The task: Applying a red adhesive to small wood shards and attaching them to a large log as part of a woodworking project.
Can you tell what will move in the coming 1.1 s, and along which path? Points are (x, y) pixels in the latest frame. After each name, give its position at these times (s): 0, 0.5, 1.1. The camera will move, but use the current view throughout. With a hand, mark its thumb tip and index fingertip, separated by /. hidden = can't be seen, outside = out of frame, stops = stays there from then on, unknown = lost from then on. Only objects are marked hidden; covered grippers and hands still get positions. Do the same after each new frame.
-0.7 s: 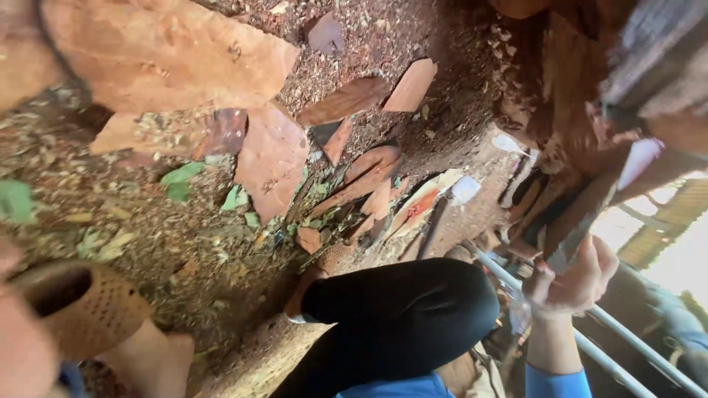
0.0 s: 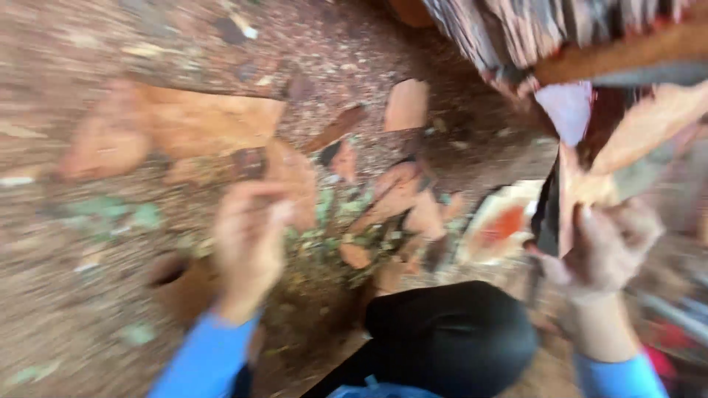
large triangular wood shard: (592, 179) (570, 203) (570, 203)
left hand: (288, 212)/(281, 193) (408, 297)/(397, 298) (373, 210)/(366, 204)
right hand: (534, 245)/(579, 211) (553, 302)/(575, 293) (398, 241)/(397, 245)

